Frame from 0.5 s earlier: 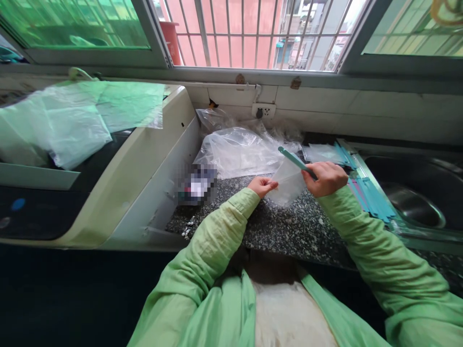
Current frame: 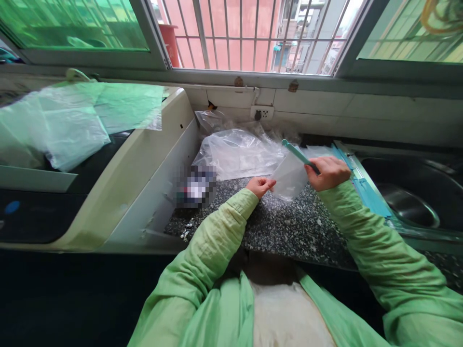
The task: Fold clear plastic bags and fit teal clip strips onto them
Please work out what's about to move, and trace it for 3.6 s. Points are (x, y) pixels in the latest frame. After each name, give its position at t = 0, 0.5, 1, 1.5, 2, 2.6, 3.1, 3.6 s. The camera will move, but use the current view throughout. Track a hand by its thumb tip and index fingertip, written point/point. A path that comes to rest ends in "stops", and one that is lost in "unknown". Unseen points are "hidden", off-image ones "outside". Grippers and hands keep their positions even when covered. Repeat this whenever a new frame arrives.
folded clear plastic bag with teal clip: (291, 174) (289, 173) (282, 179) (275, 186) (274, 193) (270, 183) (268, 176) (269, 175)
left hand: (279, 180)/(272, 191) (279, 184)/(267, 192) (275, 179)/(270, 188) (275, 178)/(270, 185) (274, 174)/(268, 179) (266, 167)/(260, 172) (259, 163)/(254, 166) (259, 164)/(256, 166)
right hand: (304, 166)/(307, 161) (301, 166)/(304, 162) (291, 166)/(292, 162) (284, 173)/(284, 170) (279, 181)/(278, 177) (275, 185)/(277, 186) (277, 186)/(277, 186) (282, 181)/(283, 178)

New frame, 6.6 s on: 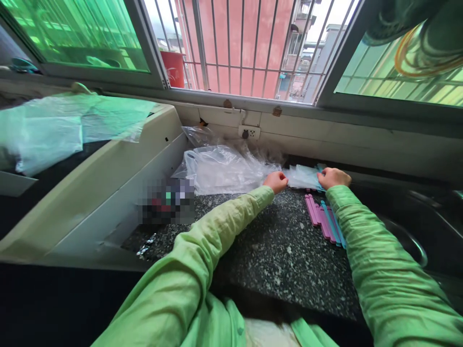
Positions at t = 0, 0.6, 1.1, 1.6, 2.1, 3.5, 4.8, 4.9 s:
clear plastic bag: (262, 166) (256, 169) (260, 167) (268, 201) (273, 214) (275, 217) (274, 241) (275, 244)
left hand: (287, 180)/(286, 182) (239, 191)/(239, 191) (248, 189)/(248, 187) (248, 195)/(249, 193) (244, 200)/(243, 199) (248, 204)/(248, 203) (253, 242)/(244, 243) (251, 247)/(244, 246)
right hand: (316, 174)/(320, 174) (265, 170)/(266, 167) (274, 166)/(275, 166) (295, 240)/(292, 240) (302, 237)/(300, 236) (299, 189)/(304, 194) (292, 283)/(287, 279) (290, 292)/(288, 279)

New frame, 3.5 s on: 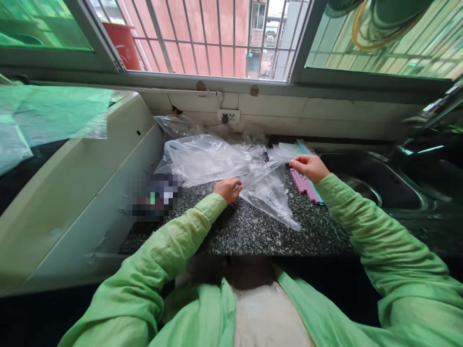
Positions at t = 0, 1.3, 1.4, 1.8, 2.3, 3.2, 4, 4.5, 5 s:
clear plastic bag: (268, 192) (270, 212) (272, 214) (266, 217) (257, 224) (251, 214) (245, 196) (247, 201) (250, 202)
left hand: (241, 186)/(240, 185) (253, 217)/(245, 220) (251, 221)/(245, 222) (234, 222)/(232, 226) (217, 223)/(214, 226) (223, 178)/(224, 177) (214, 157)/(215, 157) (232, 210)/(231, 210) (236, 234)/(235, 233)
right hand: (286, 161)/(290, 167) (291, 241)/(286, 238) (291, 247)/(287, 238) (281, 245)/(283, 251) (293, 223)/(293, 224) (277, 173)/(274, 174) (266, 158)/(265, 164) (257, 170)/(260, 172) (266, 165)/(267, 167)

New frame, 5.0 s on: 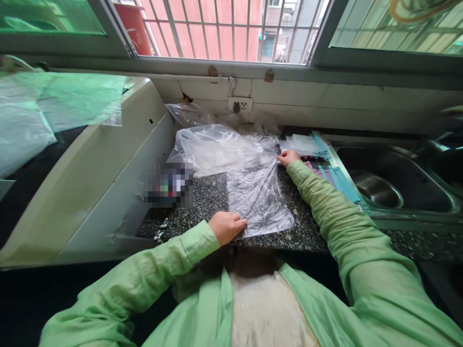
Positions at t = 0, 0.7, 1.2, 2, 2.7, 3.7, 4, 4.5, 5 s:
clear plastic bag: (259, 195) (258, 197) (257, 199) (267, 209) (261, 221) (259, 226) (259, 210) (257, 193) (257, 195)
left hand: (245, 226)/(244, 225) (270, 154)/(269, 151) (271, 149)/(271, 148) (241, 248)/(240, 249) (233, 274)/(234, 272) (231, 278)/(233, 277) (230, 237)/(231, 238) (235, 171)/(233, 175) (230, 176)/(228, 175)
right hand: (277, 157)/(278, 160) (295, 226)/(291, 218) (291, 225)/(288, 226) (302, 251)/(297, 251) (292, 221)/(281, 218) (295, 260)/(288, 260) (294, 233)/(289, 232) (279, 179)/(279, 182) (278, 179)/(279, 178)

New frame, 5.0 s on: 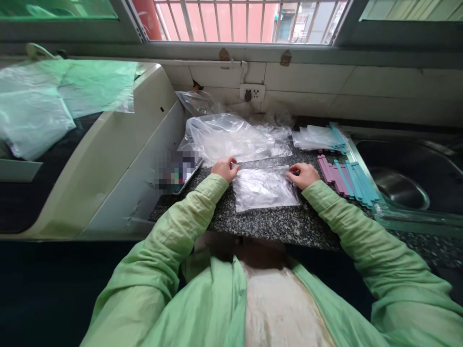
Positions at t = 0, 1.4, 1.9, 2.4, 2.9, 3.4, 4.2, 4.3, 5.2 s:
clear plastic bag: (265, 188) (258, 191) (251, 197) (247, 189) (244, 188) (244, 186) (246, 186) (247, 187) (248, 192)
left hand: (238, 167)/(237, 166) (241, 214)/(240, 217) (227, 199)/(226, 203) (221, 186)/(220, 189) (221, 186)/(218, 188) (236, 208)/(236, 203) (233, 209)/(232, 205) (231, 205)/(229, 200) (237, 216)/(233, 220)
right hand: (288, 172)/(290, 171) (285, 209)/(282, 205) (283, 197)/(284, 199) (269, 177)/(272, 180) (266, 175)/(271, 176) (263, 173)/(266, 175) (273, 177)/(276, 178) (274, 176)/(277, 177) (245, 210)/(244, 207)

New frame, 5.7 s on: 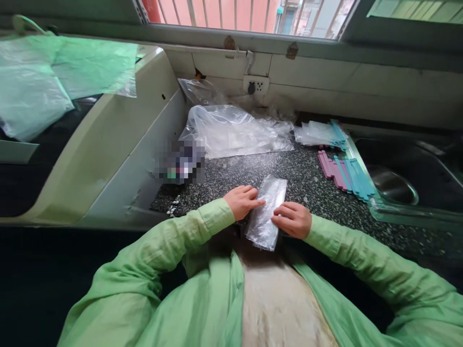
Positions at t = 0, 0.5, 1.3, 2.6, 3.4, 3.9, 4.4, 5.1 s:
clear plastic bag: (266, 212) (273, 205) (273, 187) (271, 178) (260, 165) (257, 170) stops
left hand: (253, 205)/(262, 202) (255, 208)/(266, 204) (268, 197)/(268, 188) (263, 179)/(261, 183) (259, 152)/(250, 159) (260, 156)/(252, 162) (260, 158)/(255, 159) (258, 155)/(253, 164)
right hand: (276, 222)/(271, 222) (288, 216)/(285, 216) (281, 187)/(285, 192) (278, 179)/(278, 180) (271, 152)/(273, 157) (262, 156)/(265, 159) stops

